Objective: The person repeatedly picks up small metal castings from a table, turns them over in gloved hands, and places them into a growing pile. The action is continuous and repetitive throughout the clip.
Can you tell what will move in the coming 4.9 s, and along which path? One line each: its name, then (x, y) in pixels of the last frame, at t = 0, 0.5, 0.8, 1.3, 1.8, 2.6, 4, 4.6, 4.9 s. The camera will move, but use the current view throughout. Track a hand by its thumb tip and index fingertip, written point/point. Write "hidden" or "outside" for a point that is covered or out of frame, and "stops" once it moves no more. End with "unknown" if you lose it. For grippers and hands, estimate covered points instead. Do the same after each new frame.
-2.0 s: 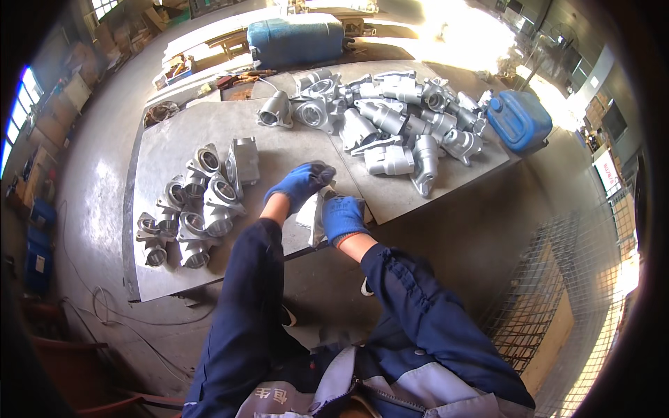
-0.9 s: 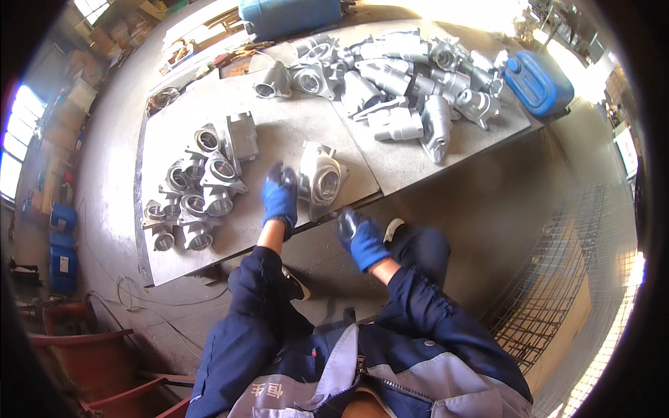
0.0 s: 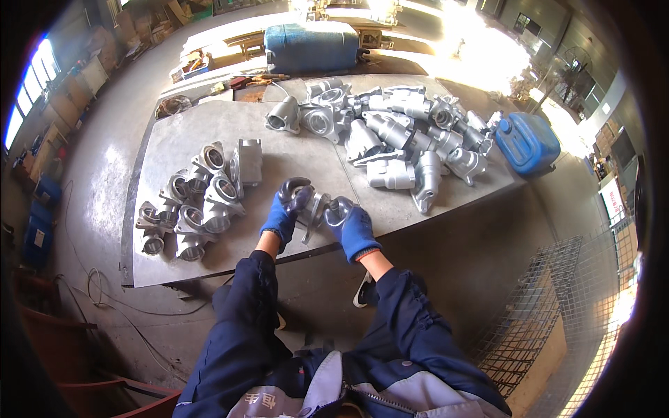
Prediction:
silver metal casting with triangular flange: (313, 209) (311, 210) (315, 203) (327, 189) (324, 185) (325, 186) (302, 213) (309, 211) (308, 211)
small thin deburring tool: hidden hidden hidden hidden (370, 231) hidden (323, 221) hidden hidden
left hand: (309, 191)/(308, 184) (310, 192)/(309, 185) (316, 181)/(314, 181) (326, 155)/(320, 167) (325, 149)/(319, 166) (325, 149)/(320, 165) (271, 210)/(281, 181) (288, 212)/(296, 195) (288, 209)/(292, 199)
right hand: (326, 208)/(333, 206) (330, 216)/(334, 210) (325, 237)/(330, 237) (353, 180)/(353, 181) (338, 198)/(338, 198) (320, 223)/(319, 223) (313, 225)/(320, 220) (317, 214)/(319, 210) (320, 216)/(323, 209)

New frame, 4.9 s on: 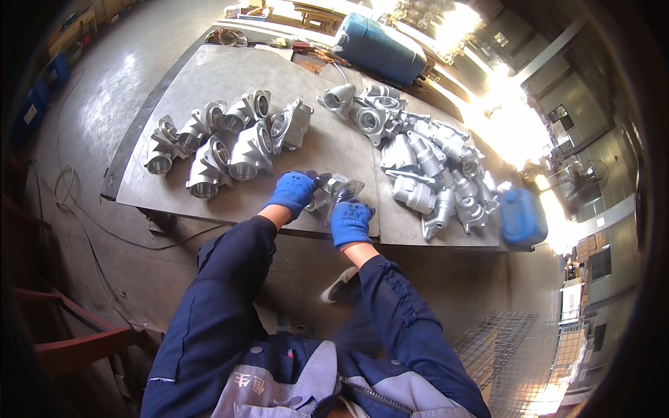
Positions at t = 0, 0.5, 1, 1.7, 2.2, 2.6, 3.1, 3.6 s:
silver metal casting with triangular flange: (332, 195) (335, 195) (334, 197) (336, 195) (335, 193) (336, 193) (296, 171) (275, 165)
small thin deburring tool: hidden hidden hidden (334, 220) (335, 221) (344, 229) (338, 212) hidden
left hand: (315, 186)/(321, 178) (318, 186)/(326, 178) (316, 187)/(328, 177) (316, 189)/(323, 178) (311, 186)/(320, 178) (311, 188)/(320, 180) (252, 182)/(243, 154) (217, 172)/(180, 152)
right hand: (339, 205)/(343, 200) (344, 200)/(347, 199) (346, 204)/(348, 204) (336, 228)/(335, 227) (340, 231)/(339, 232) (350, 232)/(350, 234) (336, 213)/(338, 202) (276, 170)/(279, 170)

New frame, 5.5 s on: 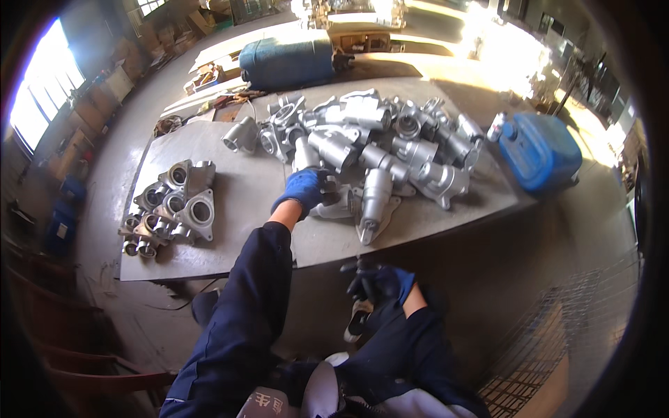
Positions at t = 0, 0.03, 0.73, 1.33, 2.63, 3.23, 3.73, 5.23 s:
silver metal casting with triangular flange: (337, 202) (337, 204) (258, 240) (254, 226) (265, 240) (254, 249) stops
small thin deburring tool: (360, 265) (363, 264) (354, 265) (328, 291) (293, 249) (288, 246) (284, 244) (279, 260)
left hand: (335, 202)/(330, 181) (333, 205)/(328, 183) (247, 226)/(256, 222) (251, 220)/(255, 201) (260, 253)/(269, 220) (248, 260)/(258, 230) stops
right hand: (360, 272)/(345, 271) (363, 271)/(347, 269) (346, 271)/(334, 267) (326, 293)/(313, 300) (299, 260)/(300, 261) (273, 256)/(279, 253) (293, 247)/(293, 247) (282, 262)/(285, 263)

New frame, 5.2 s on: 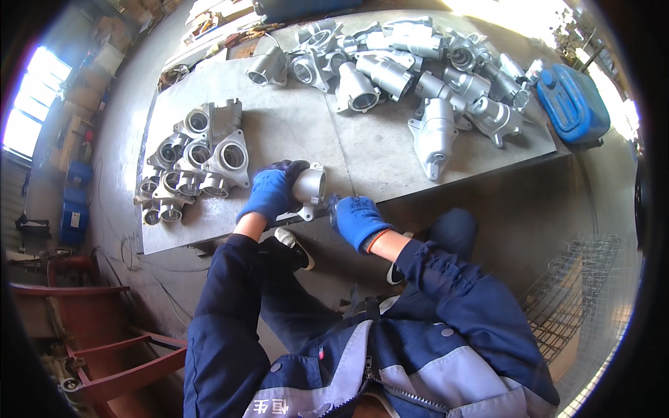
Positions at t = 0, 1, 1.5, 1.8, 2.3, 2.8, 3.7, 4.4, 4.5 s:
silver metal casting with triangular flange: (305, 189) (321, 172) (323, 174) (308, 182) (313, 166) (315, 166) (311, 157) (327, 167) (328, 167)
small thin deburring tool: (330, 202) (348, 152) (346, 167) (343, 179) (339, 155) (338, 158) (385, 208) (354, 170) (354, 177)
left hand: (298, 203)/(305, 167) (309, 175)/(309, 158) (308, 174)/(305, 159) (296, 176)/(296, 164) (310, 178)/(304, 148) (311, 176)/(305, 149) (329, 172)/(324, 157) (319, 203)/(299, 176) (320, 205)/(301, 178)
right hand: (336, 204)/(337, 205) (355, 155)/(357, 155) (353, 173)/(354, 174) (343, 180)/(346, 180) (347, 157)/(350, 156) (347, 158)/(348, 159) (377, 215)/(378, 213) (359, 181)/(358, 177) (358, 187)/(358, 184)

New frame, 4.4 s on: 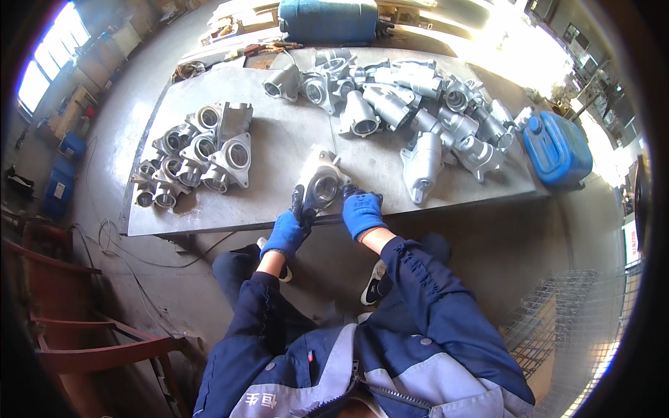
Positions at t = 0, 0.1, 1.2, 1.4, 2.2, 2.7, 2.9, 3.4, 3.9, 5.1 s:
small thin deburring tool: (346, 188) (345, 195) (344, 198) (331, 203) hidden hidden hidden hidden hidden hidden
left hand: (309, 214)/(296, 186) (311, 216)/(297, 188) (318, 212)/(300, 190) (320, 212)/(306, 197) (311, 190)/(312, 176) (314, 152)/(316, 144) (328, 149)/(332, 150) (328, 151)/(329, 152) (319, 150)/(318, 147) (304, 155)/(310, 153)
right hand: (349, 199)/(349, 196) (347, 205)/(347, 202) (347, 206)/(350, 206) (336, 207)/(341, 204) (337, 174)/(339, 170) (338, 164)/(338, 162) (333, 171)/(335, 168) (330, 203)/(333, 205) (331, 264)/(333, 264) (336, 175)/(337, 169)

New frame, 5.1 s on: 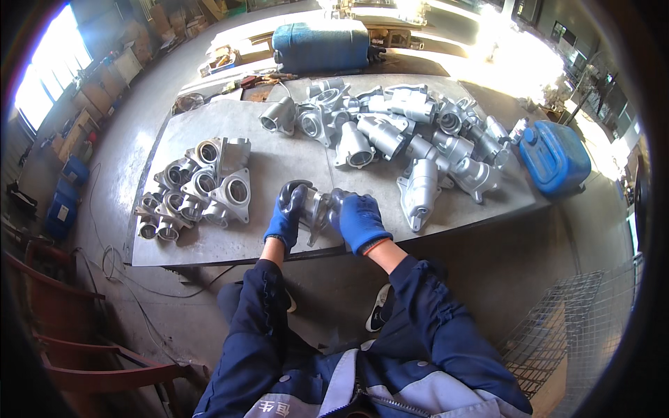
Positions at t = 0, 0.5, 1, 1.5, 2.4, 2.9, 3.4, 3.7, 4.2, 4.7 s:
silver metal casting with triangular flange: (313, 211) (316, 208) (327, 196) (327, 189) (329, 189) (318, 211) (313, 217) (310, 215) (315, 211) (316, 212)
small thin deburring tool: hidden hidden (345, 192) hidden hidden hidden (333, 214) (331, 217) (329, 220) (331, 233)
left hand: (303, 189)/(309, 187) (305, 186)/(310, 185) (314, 164)/(316, 172) (314, 157)/(316, 171) (313, 152)/(319, 168) (315, 180)/(315, 189) (277, 216)/(283, 187) (293, 219)/(298, 203) (291, 219)/(297, 200) (289, 218)/(294, 207)
right hand: (334, 208)/(335, 202) (336, 215)/(342, 222) (351, 193)/(350, 191) (343, 198)/(343, 200) (321, 249)/(319, 248) (322, 236)/(330, 224) (326, 223)/(330, 217) (317, 207)/(319, 206) (331, 222)/(334, 221) (339, 240)/(338, 242)

